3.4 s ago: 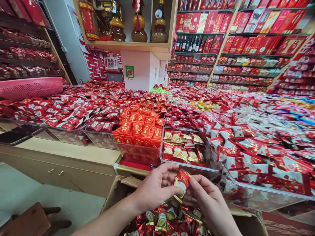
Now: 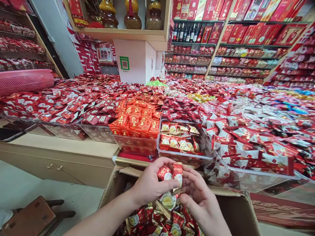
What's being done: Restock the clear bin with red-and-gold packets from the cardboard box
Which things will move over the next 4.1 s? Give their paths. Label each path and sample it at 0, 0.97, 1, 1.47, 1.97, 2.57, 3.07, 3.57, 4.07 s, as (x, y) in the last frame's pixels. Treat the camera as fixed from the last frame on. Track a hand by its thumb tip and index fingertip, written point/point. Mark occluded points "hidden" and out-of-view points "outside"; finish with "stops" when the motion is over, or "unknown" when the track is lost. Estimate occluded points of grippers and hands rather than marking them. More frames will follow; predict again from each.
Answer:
red-and-gold candy packet: (178, 176) (176, 179) (176, 179) (186, 143) (188, 143) (190, 144) hidden hidden hidden
red-and-gold candy packet: (165, 174) (164, 183) (163, 183) (164, 182) (165, 185) (167, 171) hidden hidden hidden
left hand: (181, 185)/(176, 163) (174, 169)/(170, 175) (174, 168)/(170, 174) (173, 173)/(171, 178) (173, 178)/(175, 180) (172, 173)/(165, 148) (172, 170)/(167, 153) (172, 171)/(169, 155) (171, 173)/(167, 154)
right hand: (181, 193)/(181, 174) (183, 198)/(179, 185) (185, 196)/(179, 185) (195, 143)/(192, 145) unknown

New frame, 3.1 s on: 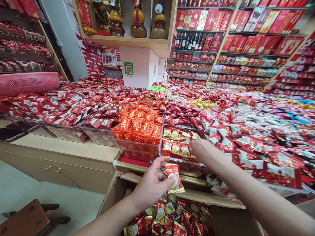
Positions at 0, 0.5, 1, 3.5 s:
red-and-gold candy packet: (174, 178) (174, 180) (174, 179) (212, 188)
left hand: (175, 178)/(170, 159) (175, 179)/(172, 162) (175, 181)/(170, 160) (217, 188)/(209, 164)

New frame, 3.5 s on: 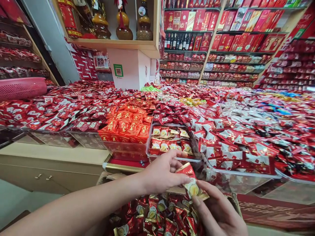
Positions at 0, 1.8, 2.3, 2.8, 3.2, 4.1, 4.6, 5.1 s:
red-and-white durian candy packet: hidden hidden hidden (165, 194) (173, 174) (165, 178) (172, 132) (170, 133)
red-and-gold candy packet: hidden hidden hidden hidden (153, 175) (145, 175) (145, 179) (148, 172)
left hand: (193, 181)/(189, 159) (185, 235)/outside (170, 223)/(175, 221) (174, 210)/(176, 164) (161, 181)/(165, 167) (159, 166)/(157, 163) (157, 164)/(156, 165) (160, 167)/(157, 166)

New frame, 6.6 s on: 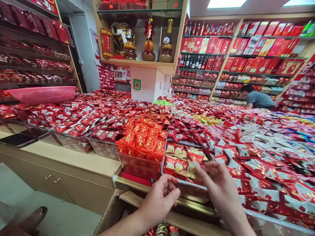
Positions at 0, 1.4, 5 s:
left hand: (179, 188)/(177, 184) (183, 202)/(186, 204) (210, 235)/(210, 210)
right hand: (195, 169)/(201, 167) (181, 215)/(184, 224) unknown

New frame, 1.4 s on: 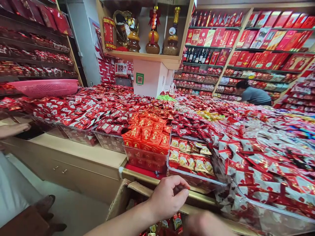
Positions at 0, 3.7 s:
left hand: (189, 191)/(192, 193) (216, 219)/(215, 198)

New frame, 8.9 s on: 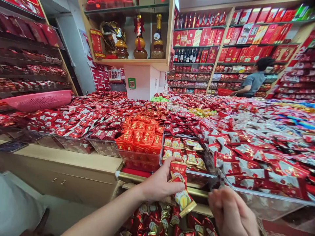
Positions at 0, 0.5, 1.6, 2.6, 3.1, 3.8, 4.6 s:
red-and-gold candy packet: (178, 176) (189, 177) (169, 141) hidden hidden hidden hidden
red-and-gold candy packet: (184, 199) (175, 207) (173, 203) (180, 183) (176, 170) (176, 144) hidden
red-and-gold candy packet: hidden hidden hidden (163, 187) (165, 190) (167, 194) (178, 186)
left hand: (187, 188)/(182, 163) (179, 193)/(186, 174) (180, 181)/(179, 184) (167, 165)/(173, 168) (172, 166)/(176, 175) (177, 182)/(179, 185) (176, 174)/(172, 165)
right hand: (211, 188)/(208, 201) (193, 172)/(193, 180) (170, 139)/(171, 140) (179, 186)/(183, 177) (186, 177)/(185, 173) (177, 142)/(176, 145) (183, 185)/(187, 180)

